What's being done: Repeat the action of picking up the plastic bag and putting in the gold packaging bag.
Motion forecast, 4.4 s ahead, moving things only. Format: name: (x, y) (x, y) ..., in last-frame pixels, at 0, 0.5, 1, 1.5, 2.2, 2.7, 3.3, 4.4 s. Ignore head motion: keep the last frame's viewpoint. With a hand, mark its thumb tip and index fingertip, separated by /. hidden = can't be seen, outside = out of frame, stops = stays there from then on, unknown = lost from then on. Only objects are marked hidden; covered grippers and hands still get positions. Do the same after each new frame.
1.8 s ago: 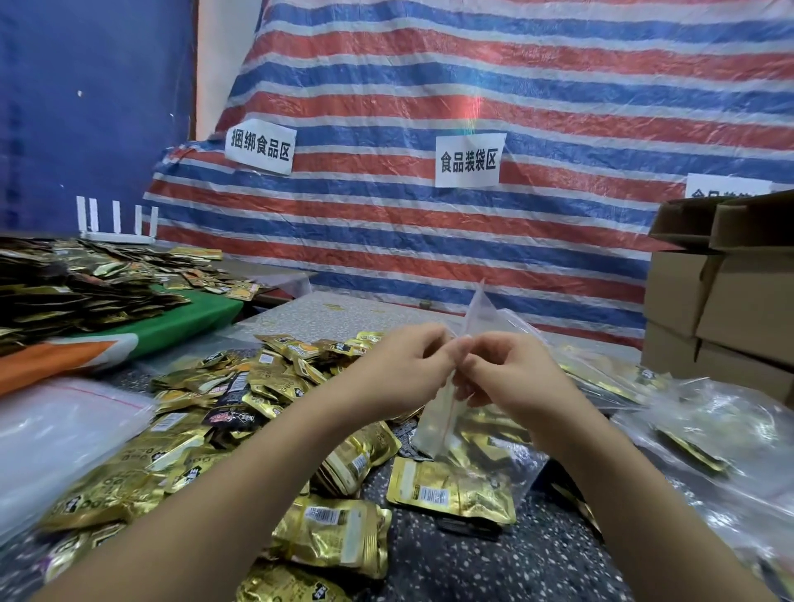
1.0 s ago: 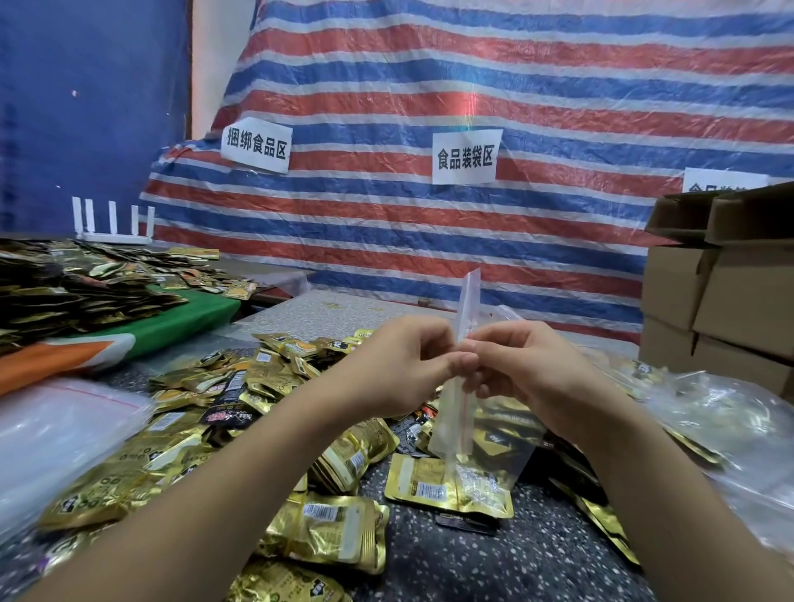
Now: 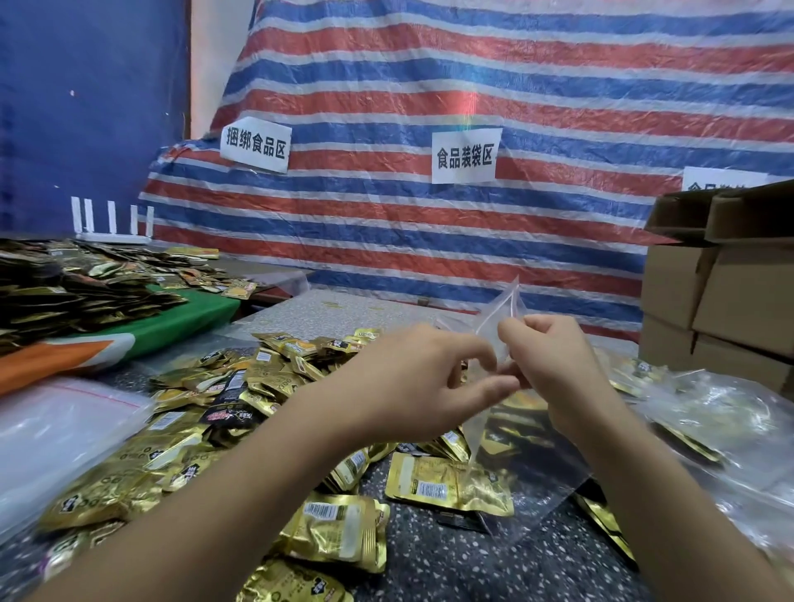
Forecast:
clear zip plastic bag: (521, 428) (483, 395) (423, 431) (437, 433) (409, 447) (419, 417) (407, 424) (434, 422)
gold packet bundle with barcode: (449, 485) (449, 485) (449, 485) (441, 483) (500, 323) (528, 272) (478, 369) (404, 516)
left hand: (514, 381)/(497, 371) (432, 266)/(407, 319) (397, 239)/(359, 301) (418, 257)/(376, 315) (429, 291)/(382, 332) (423, 315)/(390, 343) (426, 271)/(402, 325) (417, 229)/(386, 285)
right hand: (501, 337)/(499, 353) (560, 286)/(540, 329) (444, 445)/(448, 457) (440, 513)/(439, 469) (493, 332)/(493, 331) (541, 265)/(529, 250) (471, 356)/(450, 341) (485, 302)/(479, 319)

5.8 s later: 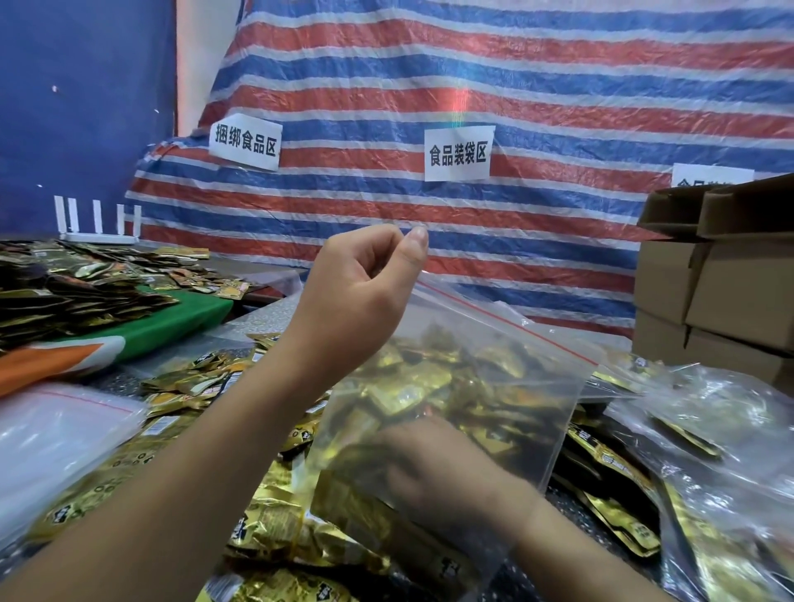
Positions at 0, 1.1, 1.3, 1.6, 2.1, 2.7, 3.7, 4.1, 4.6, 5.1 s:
clear zip plastic bag: (440, 428) (437, 428) (431, 426) (426, 421) (415, 430) (424, 436) (497, 437) (507, 448) (512, 457) (515, 458)
gold packet bundle with barcode: (395, 531) (398, 519) (397, 518) (391, 516) (391, 517) (400, 518) (495, 540) stops
gold packet bundle with barcode: (366, 457) (570, 224) (541, 242) (569, 204) (485, 337) (449, 418) (494, 509) stops
left hand: (422, 230)/(382, 286) (418, 260)/(395, 302) (415, 257)/(389, 298) (422, 258)/(396, 302) (419, 249)/(396, 296) (437, 244)/(397, 311) (454, 303)/(446, 327) (455, 313)/(460, 331) (459, 320)/(460, 338) (462, 323)/(466, 338)
right hand: (384, 463)/(386, 463) (604, 217)/(570, 205) (570, 233)/(538, 219) (598, 214)/(567, 192) (491, 329)/(471, 303) (466, 351)/(450, 352) (493, 326)/(509, 347) (474, 323)/(463, 298) (473, 324)/(480, 341) (471, 323)/(476, 340)

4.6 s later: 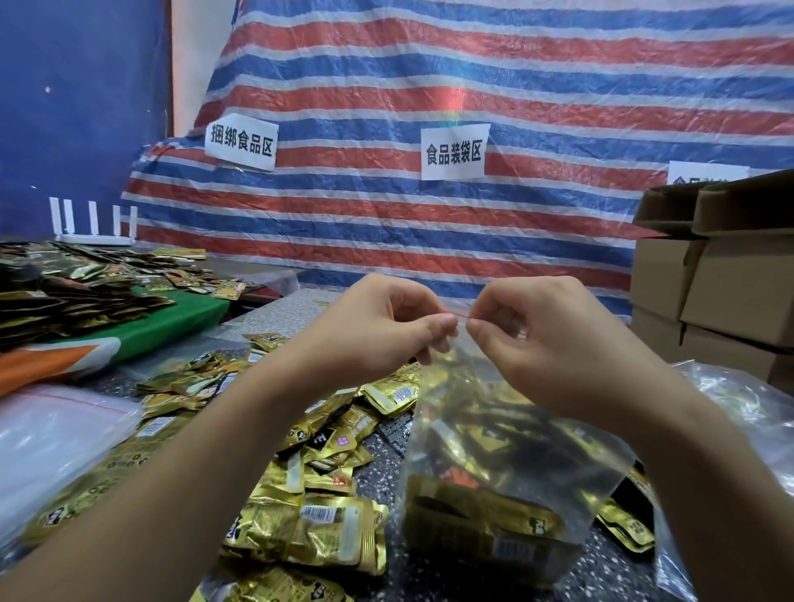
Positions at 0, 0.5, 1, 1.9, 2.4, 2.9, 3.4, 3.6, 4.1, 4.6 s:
clear zip plastic bag: (502, 453) (509, 453) (505, 451) (422, 353) (419, 362) (376, 339) (416, 351) hidden (460, 378) (469, 355)
gold packet bundle with barcode: (486, 534) (489, 535) (486, 534) (375, 453) (369, 470) (303, 421) (349, 457) (336, 447) (361, 465) (409, 399)
gold packet bundle with barcode: (486, 506) (486, 507) (484, 505) (380, 433) (375, 449) (313, 407) (355, 432) (349, 425) (371, 445) (418, 383)
left hand: (450, 318)/(451, 335) (453, 321)/(457, 335) (460, 317)/(463, 336) (361, 224)/(373, 245) (358, 228)/(368, 252) (320, 202)/(335, 219) (330, 204)/(343, 224) (331, 206)/(344, 223) (406, 247)/(418, 262) (415, 256)/(414, 239)
right hand: (463, 322)/(470, 338) (462, 321)/(466, 337) (461, 315)/(464, 331) (491, 297)/(503, 315) (492, 300)/(513, 318) (500, 279)/(495, 285) (463, 294)/(495, 349) (484, 298)/(494, 355) (431, 333)/(448, 347) (476, 330)/(462, 336)

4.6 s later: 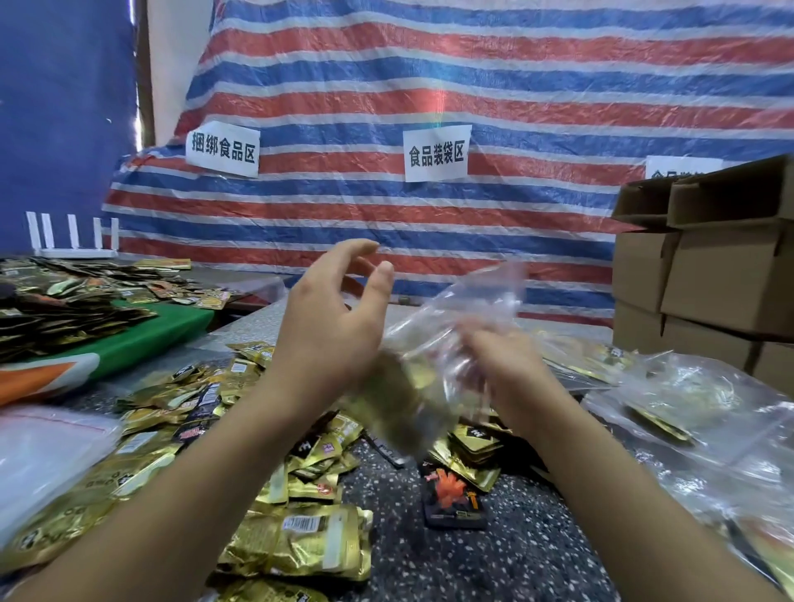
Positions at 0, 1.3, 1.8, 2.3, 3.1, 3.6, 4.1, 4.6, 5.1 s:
clear zip plastic bag: (434, 360) (589, 365) stops
second clear zip plastic bag: hidden hidden hidden outside (439, 402) (477, 382) (469, 395) (460, 397) (486, 426)
left hand: (387, 261)/(386, 245) (343, 327)/(318, 379) (111, 426)/(62, 447) (62, 446)/(54, 456) (467, 303)/(479, 285) (459, 299)/(462, 325) (436, 340)/(427, 351) (433, 363)/(416, 371) (443, 339)/(448, 362)
right hand: (455, 331)/(441, 338) (480, 317)/(481, 348) (453, 307)/(459, 361) (446, 315)/(450, 361) (498, 265)/(466, 307) (462, 301)/(448, 317) (435, 330)/(432, 348) (422, 346)/(423, 365) (442, 326)/(443, 350)

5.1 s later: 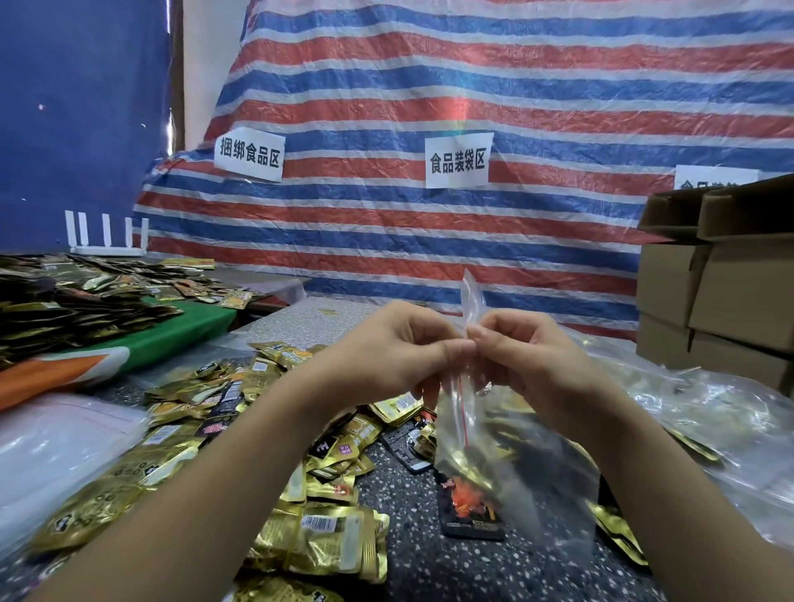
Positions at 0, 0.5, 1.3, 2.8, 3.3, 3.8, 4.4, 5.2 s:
second clear zip plastic bag: (509, 434) (516, 421) (507, 439) (386, 440) (380, 436) (375, 434) (386, 442) (391, 429)
gold packet bundle with orange picture: hidden hidden hidden hidden hidden (402, 371) (521, 249) (476, 351)
left hand: (466, 345)/(471, 369) (471, 320)/(479, 299) (490, 379)/(430, 399) (389, 289)/(346, 331) (384, 299)/(349, 328) (384, 301)/(351, 327) (396, 306)/(371, 332) (413, 298)/(423, 293)
right hand: (466, 332)/(466, 356) (494, 326)/(501, 353) (542, 318)/(535, 309) unknown

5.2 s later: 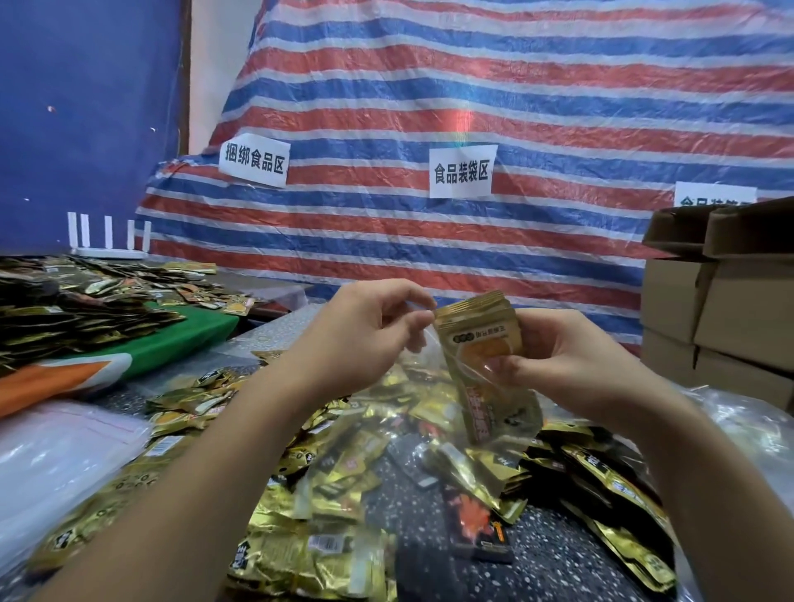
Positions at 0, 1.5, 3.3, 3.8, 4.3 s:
second clear zip plastic bag: (403, 447) (424, 415) (431, 395) (432, 400) (426, 437)
gold packet bundle with orange picture: (489, 369) (405, 518) (376, 508) (383, 507) (401, 519)
black and red snack packet bundle: hidden hidden hidden (415, 399) (429, 356)
left hand: (427, 314)/(437, 309) (428, 252)/(430, 249) (410, 231)/(411, 294) (422, 244)/(420, 298) (423, 283)/(432, 320)
right hand: (485, 367)/(463, 338) (490, 313)/(491, 328) (338, 429)/(327, 429) (441, 379)/(416, 382) (466, 325)/(436, 335)

